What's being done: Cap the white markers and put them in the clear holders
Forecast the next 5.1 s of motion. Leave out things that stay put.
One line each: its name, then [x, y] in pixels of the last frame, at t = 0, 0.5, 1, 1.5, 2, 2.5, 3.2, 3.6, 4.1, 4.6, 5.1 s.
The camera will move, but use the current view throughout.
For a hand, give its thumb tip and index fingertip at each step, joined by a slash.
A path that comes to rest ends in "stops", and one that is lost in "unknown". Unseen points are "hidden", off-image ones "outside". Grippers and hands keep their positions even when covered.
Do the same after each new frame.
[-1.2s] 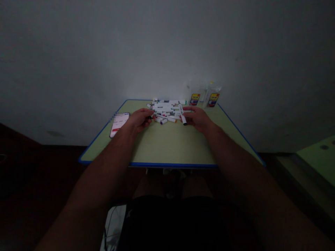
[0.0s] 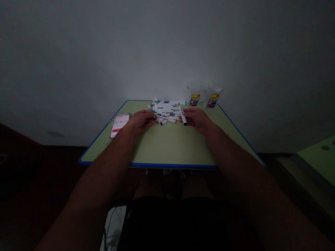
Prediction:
white marker with black ends: [183, 115] [183, 115] [183, 114] [178, 117] [176, 117] [175, 118] [175, 118] [174, 118] [175, 116] stops
white cap with black tip: [153, 118] [153, 118] [155, 119] [156, 119] [159, 119] stops
left hand: [155, 116]/[154, 114] [155, 116]/[154, 115] [156, 117]/[156, 114] [157, 119]/[155, 116] [159, 120]/[159, 117] stops
right hand: [182, 115]/[181, 112] [183, 116]/[181, 112] [184, 114]/[182, 114] [182, 115]/[183, 116] [181, 115]/[182, 116] [178, 116]/[181, 117] [177, 116]/[180, 117] [177, 116]/[180, 117] [178, 118]/[183, 112] stops

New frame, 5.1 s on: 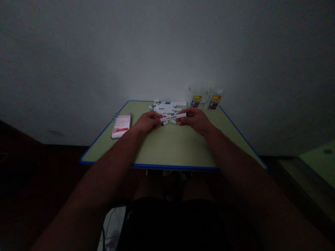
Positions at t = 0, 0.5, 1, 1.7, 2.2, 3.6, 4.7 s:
right hand: [178, 120]/[180, 114] [178, 120]/[180, 114] [182, 122]/[180, 118] [182, 124]/[180, 120] [179, 117]/[180, 113] [180, 122]/[179, 121] [180, 121]/[179, 120]

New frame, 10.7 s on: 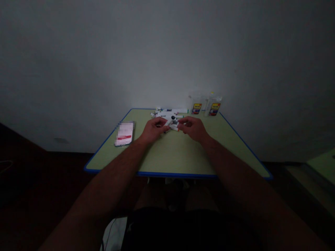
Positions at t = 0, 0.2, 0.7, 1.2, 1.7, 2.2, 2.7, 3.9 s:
white marker with black ends: [168, 123] [168, 124] [168, 127] [169, 126] [172, 121] [178, 118] [192, 113] [222, 90]
white cap with black tip: [172, 119] [173, 121] [175, 126] [176, 125] [183, 119] [190, 115] [202, 108] [227, 82]
left hand: [171, 128]/[168, 125] [171, 129]/[168, 125] [172, 131]/[170, 128] [171, 131]/[169, 126] [167, 128]/[165, 125] [166, 127]/[165, 123] stops
right hand: [176, 126]/[177, 123] [176, 127]/[177, 123] [175, 130]/[176, 124] [175, 129]/[176, 124] [181, 121]/[183, 118] [191, 113]/[192, 113] [203, 105]/[204, 104] [230, 75]/[229, 72]

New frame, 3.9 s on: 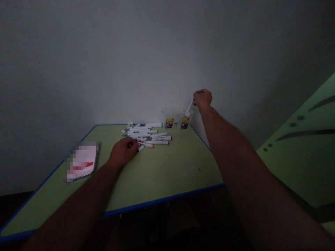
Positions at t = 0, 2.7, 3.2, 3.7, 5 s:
white marker with black ends: [189, 107] [184, 120] stops
white cap with black tip: [193, 100] [186, 113] [186, 112] [184, 111] [184, 111]
left hand: [138, 144]/[137, 145] [138, 145]/[137, 144] [139, 144]/[137, 144] [137, 143]/[137, 143] [128, 142]/[129, 143]
right hand: [194, 95]/[193, 92] [186, 109]/[185, 108] [186, 108]/[185, 107] [185, 104]/[184, 104] [164, 137]/[160, 136]

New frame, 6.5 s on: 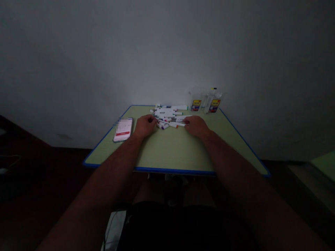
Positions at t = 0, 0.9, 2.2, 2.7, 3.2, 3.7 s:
white marker with purple end: [180, 124] [180, 122] [179, 119] stops
white cap with purple tip: [165, 127] [165, 127] [162, 125] [160, 122] [158, 121] [154, 118]
left hand: [155, 121]/[156, 122] [160, 125]/[160, 124] [164, 126]/[164, 125] [163, 124]/[162, 122] [163, 124]/[162, 121] [161, 123]/[160, 118]

